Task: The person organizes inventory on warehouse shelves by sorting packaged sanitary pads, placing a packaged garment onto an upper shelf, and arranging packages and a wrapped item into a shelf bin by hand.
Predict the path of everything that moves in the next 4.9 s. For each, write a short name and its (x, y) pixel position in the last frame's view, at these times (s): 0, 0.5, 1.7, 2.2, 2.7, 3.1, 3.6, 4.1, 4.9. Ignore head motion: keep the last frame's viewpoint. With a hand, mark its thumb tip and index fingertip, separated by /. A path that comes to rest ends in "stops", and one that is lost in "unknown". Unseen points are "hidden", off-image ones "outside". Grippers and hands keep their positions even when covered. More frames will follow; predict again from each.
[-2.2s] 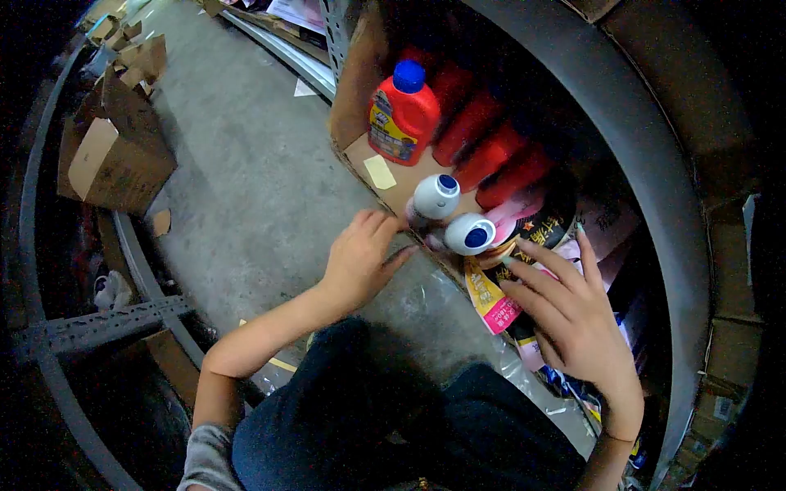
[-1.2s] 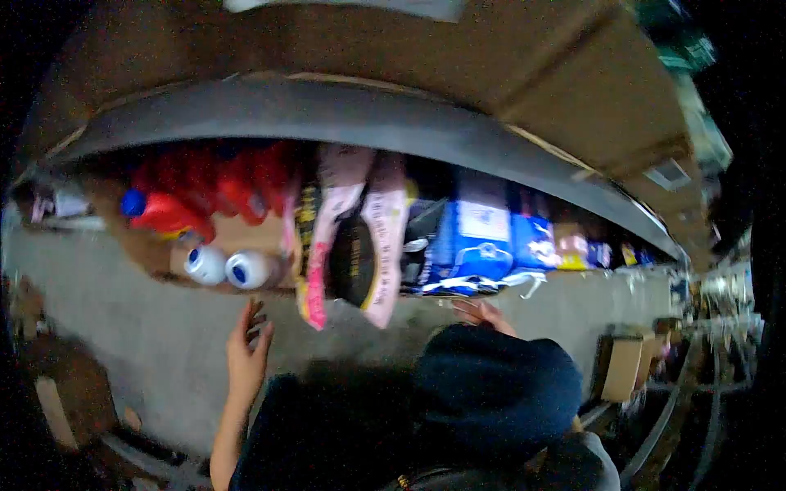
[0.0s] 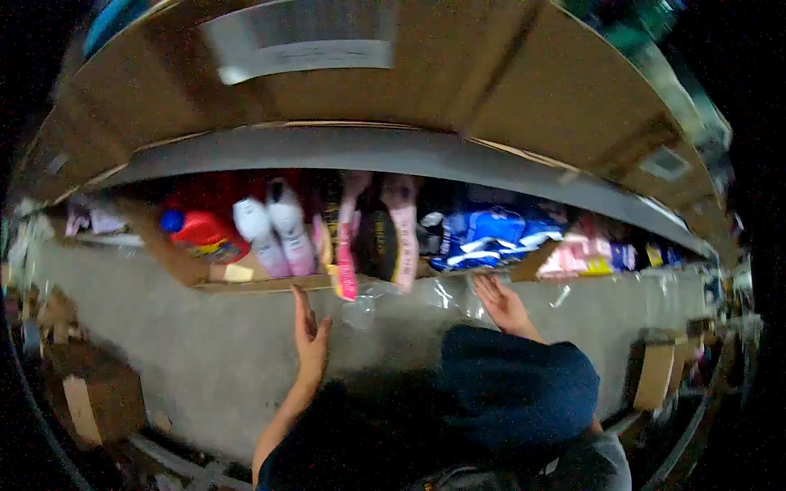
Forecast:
cardboard bin of red bottles and toiletries: (350, 245) (334, 241) (350, 239) (353, 231) (346, 226) stops
left hand: (327, 321)/(296, 288) (223, 305)/(223, 292) (231, 275)/(224, 267) (230, 304)/(222, 292) unknown
right hand: (498, 280)/(489, 274) (517, 263)/(496, 263) (498, 296)/(503, 288) (522, 277)/(509, 274) unknown

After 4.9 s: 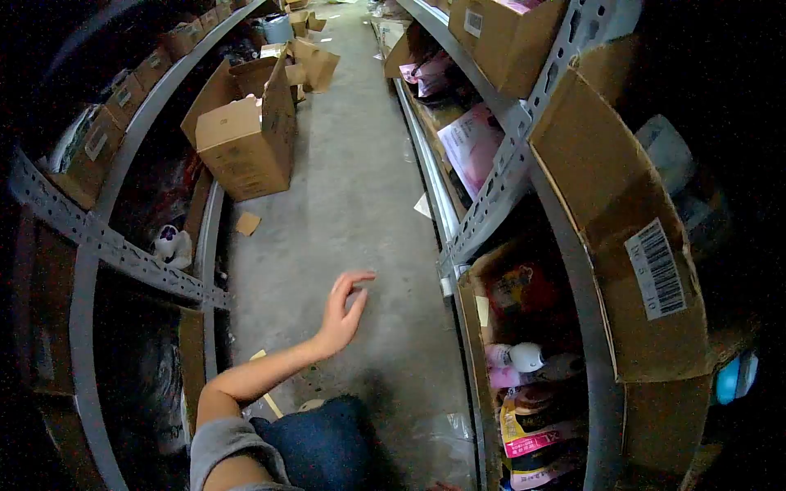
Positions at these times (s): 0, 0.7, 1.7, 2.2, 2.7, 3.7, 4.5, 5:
left hand: (363, 295)/(369, 281) (230, 136)/(237, 117) (224, 139)/(216, 115) (240, 120)/(232, 98) (248, 141)/(246, 115) (244, 138)/(246, 123) (413, 111)/(391, 120) (432, 127)/(424, 138)
right hand: outside/(440, 486) outside (248, 117)/(263, 119) (414, 138)/(427, 135) (419, 154)/(433, 142) (426, 161)/(433, 157) (405, 174)/(416, 160) (402, 208)/(417, 191)

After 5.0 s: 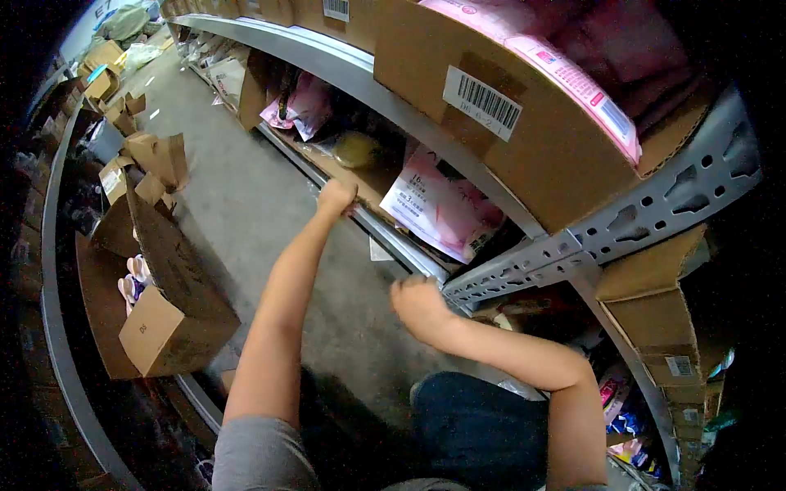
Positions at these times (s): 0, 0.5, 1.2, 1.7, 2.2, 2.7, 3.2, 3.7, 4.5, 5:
cardboard bin of sanitary pad packs: (362, 172) (360, 182) (358, 195) (371, 207) stops
pink Kotex pad pack: (442, 206) (442, 206) (413, 220) (410, 221) (370, 298) (367, 333) (357, 346) (358, 344) (360, 340) (364, 351)
pink Kotex pad pack: hidden hidden (472, 189) (472, 189) (472, 189) (435, 186) (405, 198) (292, 280) (365, 305) (363, 315)
left hand: (356, 184)/(354, 200) (336, 199)/(335, 210) (311, 210)/(301, 225) (380, 181)/(370, 172) (332, 166)/(336, 165) (398, 163)/(389, 157) (403, 135)/(401, 137) (274, 286)/(278, 272) (361, 335)/(354, 331) (349, 337)/(348, 331)
right hand: (401, 310)/(403, 283) (406, 297)/(415, 289) (431, 290)/(435, 282) (462, 205)/(465, 185) (421, 308)/(408, 289) (386, 346)/(380, 336) (379, 355)/(366, 344) (397, 343)/(379, 328) (398, 353)/(375, 327) (388, 347)/(367, 337)

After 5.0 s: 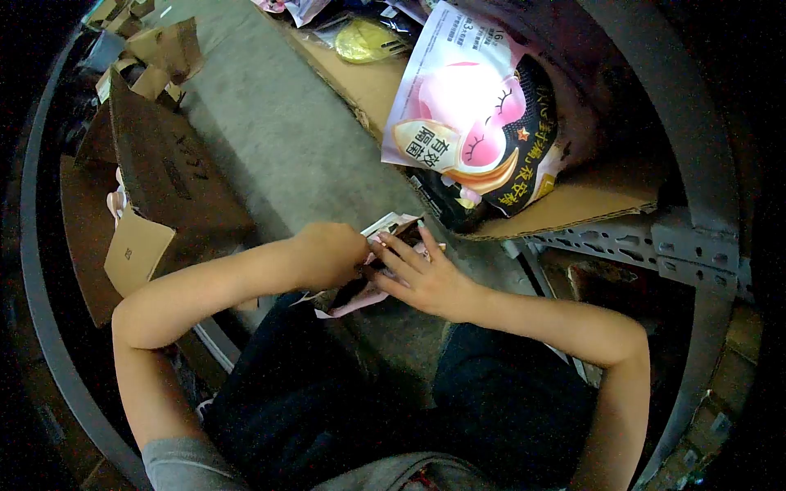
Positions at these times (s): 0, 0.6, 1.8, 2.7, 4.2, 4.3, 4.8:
pink Kotex pad pack: (366, 295) (370, 299) (396, 280) (438, 338) (366, 292) (353, 276) (359, 242)
pink Kotex pad pack: (375, 242) (357, 259) (383, 253) (383, 253) (375, 240) (372, 229) (348, 220)
pink Kotex pad pack: (476, 113) (480, 113) (342, 241) (373, 265) (345, 218) (346, 209) (334, 197)
left hand: (350, 270)/(351, 259) (436, 85)/(420, 73) (320, 204)/(328, 205) (379, 267)/(378, 247) (361, 254)/(346, 244) (349, 246)/(338, 235) (331, 237)/(329, 222)
right hand: (400, 290)/(375, 272) (392, 298)/(361, 265) (421, 220)/(397, 190) (450, 305)/(456, 291) (409, 240)/(399, 250) (401, 231)/(389, 242) (416, 197)/(389, 218)

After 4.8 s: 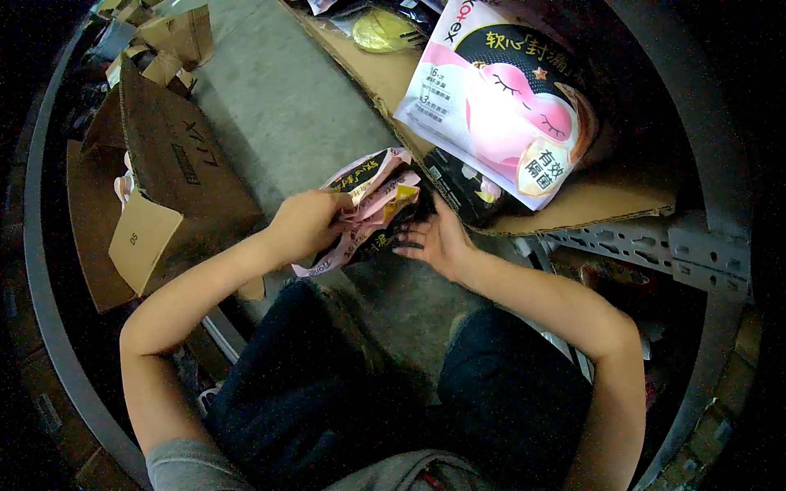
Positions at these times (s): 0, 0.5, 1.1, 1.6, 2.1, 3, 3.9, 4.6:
pink Kotex pad pack: (375, 233) (376, 234) (376, 228) (373, 233) (383, 240) hidden (410, 156) (438, 172)
pink Kotex pad pack: (366, 209) (377, 212) (374, 194) (369, 201) (372, 219) hidden (363, 172) (365, 166)
pink Kotex pad pack: (350, 187) (355, 191) (355, 178) (352, 182) (354, 202) (319, 143) (339, 158) (337, 151)
pink Kotex pad pack: (504, 101) (504, 101) (504, 101) (489, 96) (493, 92) (419, 137) (398, 163) (405, 164)
left hand: (346, 227)/(344, 211) (370, 247)/(352, 237) (355, 217)/(341, 202) (348, 220)/(341, 209) (361, 231)/(349, 233) (331, 136)/(333, 145) (381, 150)/(379, 162) (372, 145)/(373, 160)
right hand: (432, 190)/(404, 211) (420, 210)/(388, 231) (461, 184)/(463, 148) (512, 51)/(536, 41) (523, 46)/(546, 46) (460, 125)/(454, 111) (395, 136)/(388, 137) (410, 38)/(424, 6)

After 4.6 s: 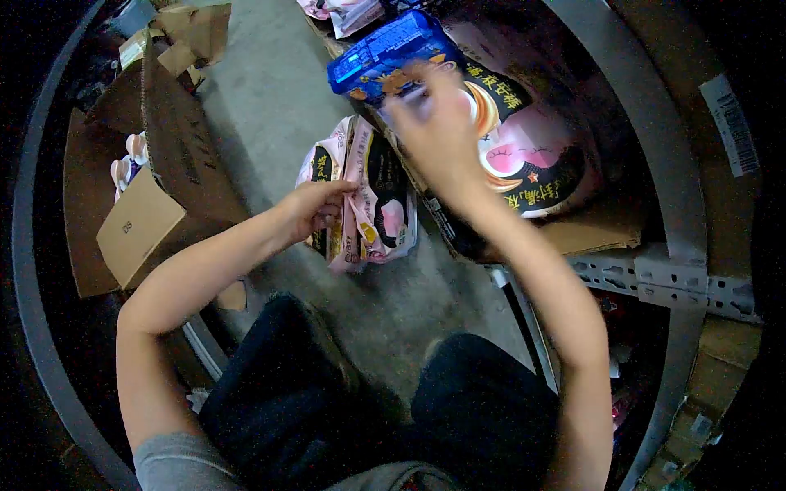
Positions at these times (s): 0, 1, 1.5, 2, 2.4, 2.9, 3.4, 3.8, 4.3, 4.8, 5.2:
pink Kotex pad pack: (322, 184) (316, 176) (308, 176) (300, 176) (293, 176) (293, 186) (284, 188) (281, 183) (280, 177) (291, 174) (290, 171)
pink Kotex pad pack: (378, 203) (378, 190) (369, 198) (365, 200) (352, 213) (356, 208) (344, 201) (342, 197) (345, 196) (353, 197) (354, 196)
blue pad pack with orange cartoon: (393, 58) (499, 30) (439, 29) (458, 19) (485, 6) (412, 44) (354, 29) (354, 43) (355, 34) stops
left hand: (352, 184)/(351, 196) (349, 172)/(347, 181) (338, 166)/(337, 173) (336, 160)/(331, 167) (322, 176)/(322, 184) (339, 188)/(331, 193) (335, 190)/(324, 196) (332, 184)/(325, 193) (328, 183)/(322, 187) (332, 179)/(324, 185) (335, 180)/(327, 184)
right hand: (396, 104)/(413, 76) (517, 28)/(498, 19) (441, 14)/(410, 18) (449, 19)/(437, 23) (512, 37)/(491, 30) (480, 57)/(465, 72) (383, 53)/(383, 71) (359, 74)/(350, 98) (409, 55)/(429, 62) (461, 198)/(469, 156) (423, 235)/(428, 182)

